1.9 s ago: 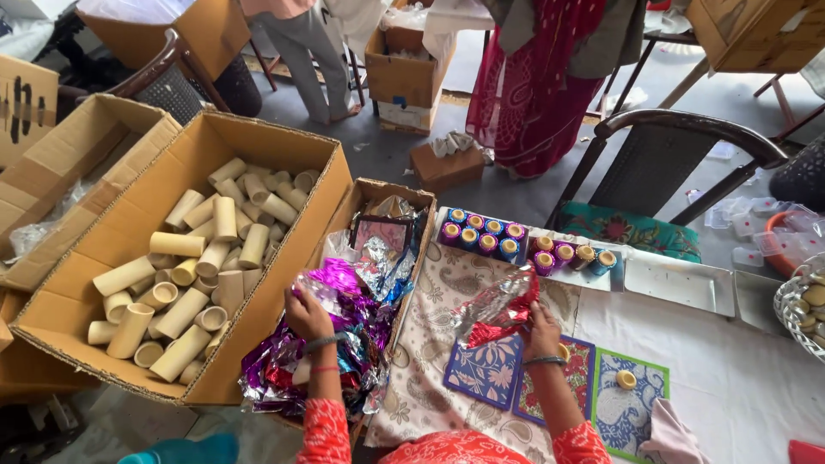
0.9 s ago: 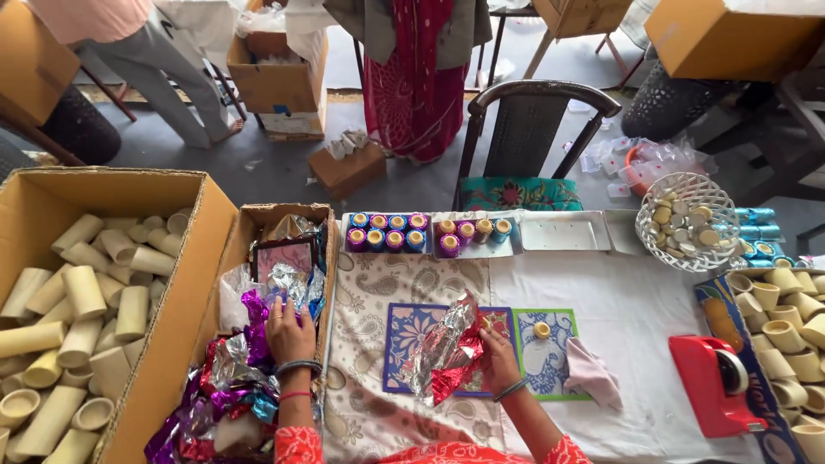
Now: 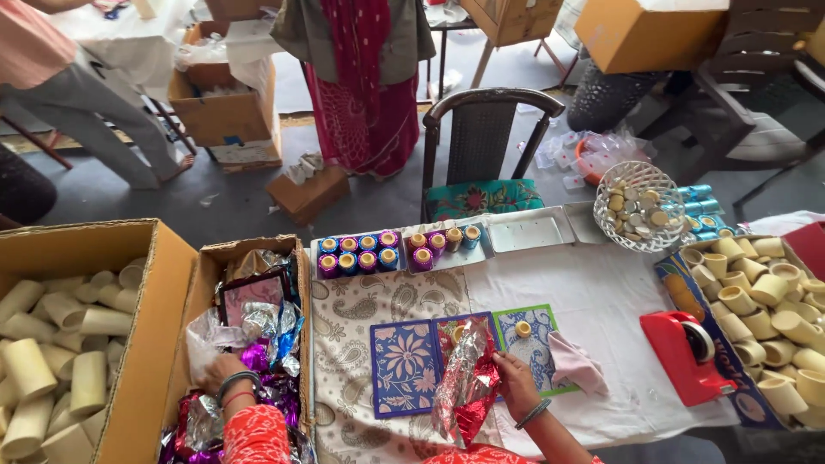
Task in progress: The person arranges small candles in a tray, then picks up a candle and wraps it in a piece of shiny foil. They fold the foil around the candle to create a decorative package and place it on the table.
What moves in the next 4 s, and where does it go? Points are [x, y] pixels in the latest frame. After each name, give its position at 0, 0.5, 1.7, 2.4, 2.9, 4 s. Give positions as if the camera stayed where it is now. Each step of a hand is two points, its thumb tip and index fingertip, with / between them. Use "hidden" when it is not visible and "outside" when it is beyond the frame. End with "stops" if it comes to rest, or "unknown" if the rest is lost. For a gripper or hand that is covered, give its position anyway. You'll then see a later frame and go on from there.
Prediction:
red and silver foil sheet: [465, 380] [458, 379] [487, 374] [498, 384] [480, 366] [497, 383]
purple foil sheet: [255, 354] [237, 372] stops
left hand: [218, 350]/[220, 359] [212, 357]/[204, 357] [466, 357]/[469, 357] [461, 349]/[462, 348] [448, 347]/[450, 349] [479, 346]/[475, 351]
right hand: [497, 356]/[493, 354] [489, 353]/[484, 351] [511, 336]/[508, 338] [511, 344]/[507, 331] [497, 369]/[510, 338] [509, 355]/[507, 352]

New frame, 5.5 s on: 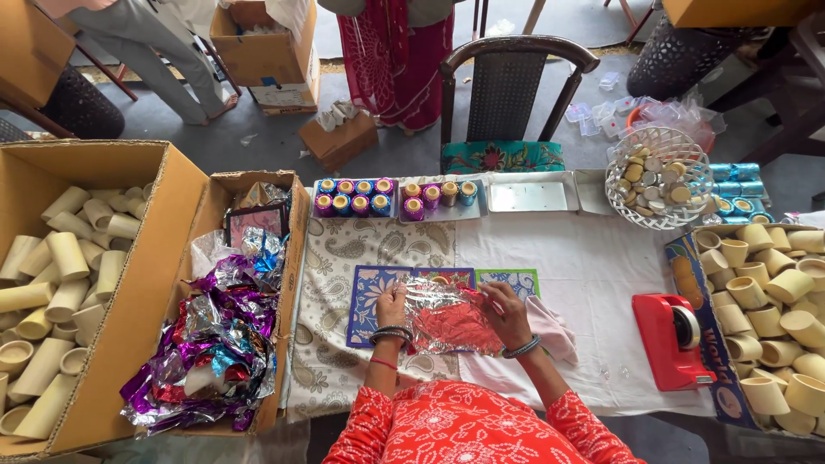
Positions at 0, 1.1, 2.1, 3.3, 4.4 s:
red and silver foil sheet: [449, 316] [433, 310] [442, 326] [444, 313] [432, 317]
left hand: [402, 283]/[407, 287] [375, 295]/[386, 304] [433, 307]/[428, 300] [414, 305]/[407, 300] [418, 311]/[413, 303]
right hand: [483, 303]/[479, 283] [475, 303]/[470, 299] [465, 289]/[460, 281] [474, 303]/[470, 301] [458, 311]/[462, 322]

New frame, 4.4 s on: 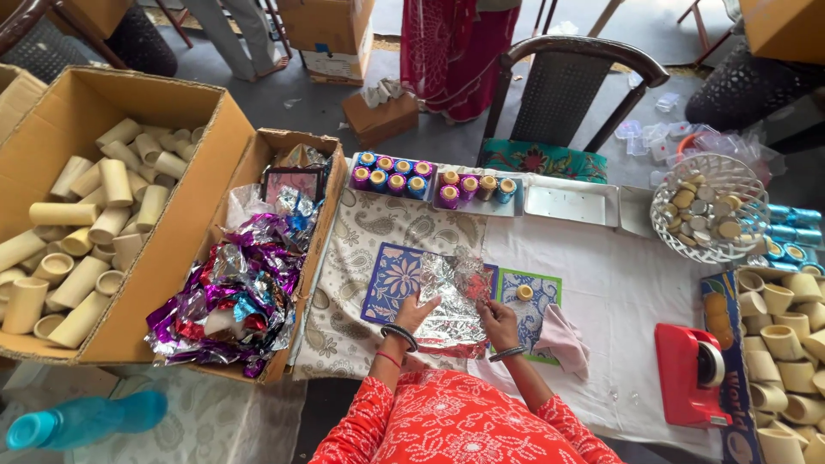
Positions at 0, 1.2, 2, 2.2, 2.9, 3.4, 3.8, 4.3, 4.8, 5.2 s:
red and silver foil sheet: [451, 304] [411, 308] [465, 311] [468, 308] [461, 300] [451, 291] [450, 292] [453, 297] [447, 302] [459, 304]
cream cylindrical candle: hidden [460, 279] [494, 275] [477, 271] [467, 270] [461, 269] [458, 270] stops
left hand: [439, 296]/[435, 287] [381, 297]/[384, 292] [449, 288]/[448, 285] [450, 289]/[449, 286] [446, 295]/[441, 292] [428, 309]/[426, 298] [426, 307]/[422, 292] [446, 295]/[444, 275] [427, 324]/[426, 304] [457, 277]/[446, 273]
right hand: [478, 304]/[480, 315] [457, 292]/[468, 262] [485, 286]/[499, 264] [474, 284]/[482, 261] [468, 282]/[470, 259] [462, 283]/[467, 260] [458, 282]/[462, 260] stops

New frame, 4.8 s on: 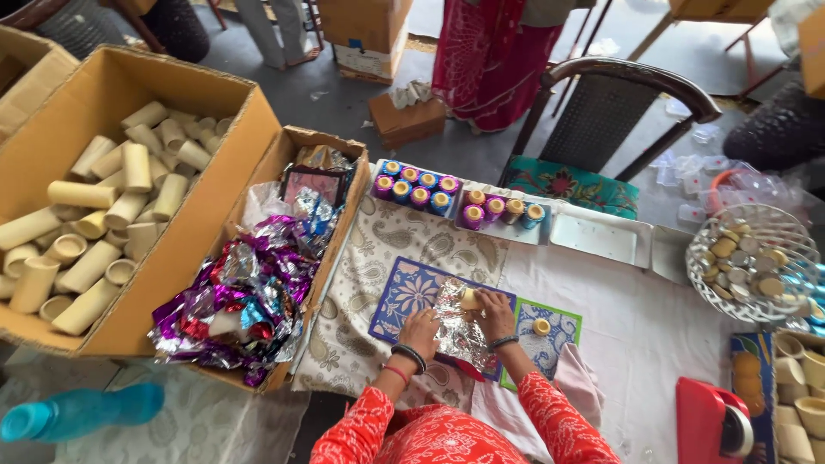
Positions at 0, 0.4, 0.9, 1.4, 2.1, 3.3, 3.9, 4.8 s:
red and silver foil sheet: [462, 330] [473, 333] [477, 332] [478, 335] [483, 325] [486, 328] [482, 329] [482, 313]
left hand: [438, 349]/[439, 329] [474, 304]/[463, 297] [472, 298]/[473, 299] [473, 303]/[473, 303] [457, 294]/[447, 270] [472, 313]/[476, 298] [470, 306]/[468, 291] [471, 309]/[478, 284]
right hand: [472, 311]/[476, 290] [475, 311]/[479, 287] [499, 300]/[496, 279] [489, 288]/[491, 282] [484, 313]/[489, 299] [481, 308]/[482, 296] [479, 316]/[478, 299] [484, 312]/[488, 291]

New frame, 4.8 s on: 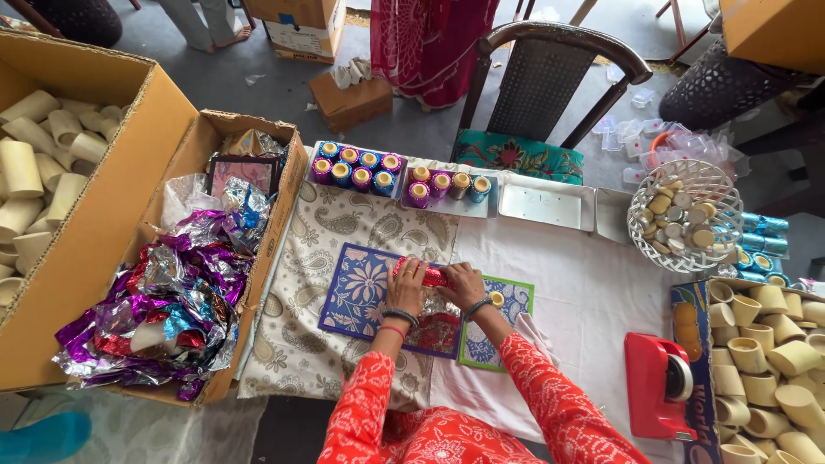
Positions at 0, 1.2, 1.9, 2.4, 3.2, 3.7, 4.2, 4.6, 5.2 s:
red and silver foil sheet: [434, 291] [441, 291] [439, 286] [435, 289] [419, 284] [418, 292] [428, 291] [427, 290] [415, 296]
left hand: [423, 289]/[427, 263] [428, 277]/[436, 264] [429, 280]/[434, 266] [428, 282]/[433, 268] [417, 294]/[418, 288] [383, 275]/[380, 273] [424, 293]/[425, 270] [421, 291]/[425, 286] [416, 310]/[416, 321]
right hand: [437, 290]/[439, 268] [450, 294]/[452, 271] [450, 282]/[446, 270] [436, 293]/[437, 269] [436, 294]/[437, 271] [438, 289]/[436, 275] [435, 294]/[434, 277] [430, 299]/[431, 285] [427, 307]/[431, 287]

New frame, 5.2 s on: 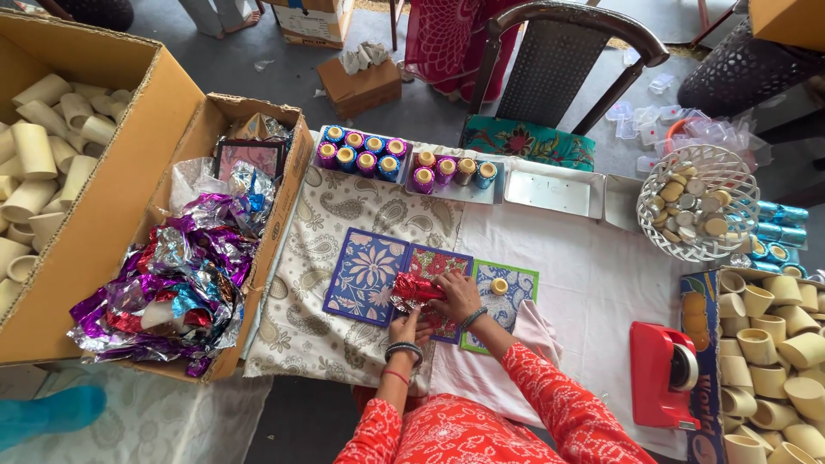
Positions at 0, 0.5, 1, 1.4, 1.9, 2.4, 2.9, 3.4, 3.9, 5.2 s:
red and silver foil sheet: [416, 291] [412, 298] [413, 302] [407, 312] [420, 294] [420, 273] [432, 282] [426, 281] [429, 291] [428, 299]
left hand: [417, 306]/[417, 316] [413, 308]/[416, 305] [398, 309]/[408, 310] [418, 311]/[406, 305] [431, 307]/[412, 282] [430, 295]/[391, 244] [433, 309]/[406, 256] [436, 306]/[409, 261] [434, 304]/[415, 265] [438, 317]/[433, 275]
right hand: [428, 303]/[433, 283] [429, 308]/[429, 295] [421, 315]/[424, 294] [424, 332]/[425, 305] [425, 319]/[441, 292] [450, 303]/[468, 279] [442, 272]/[472, 242] [433, 313]/[437, 292] [427, 304]/[435, 288] [439, 297]/[441, 281]

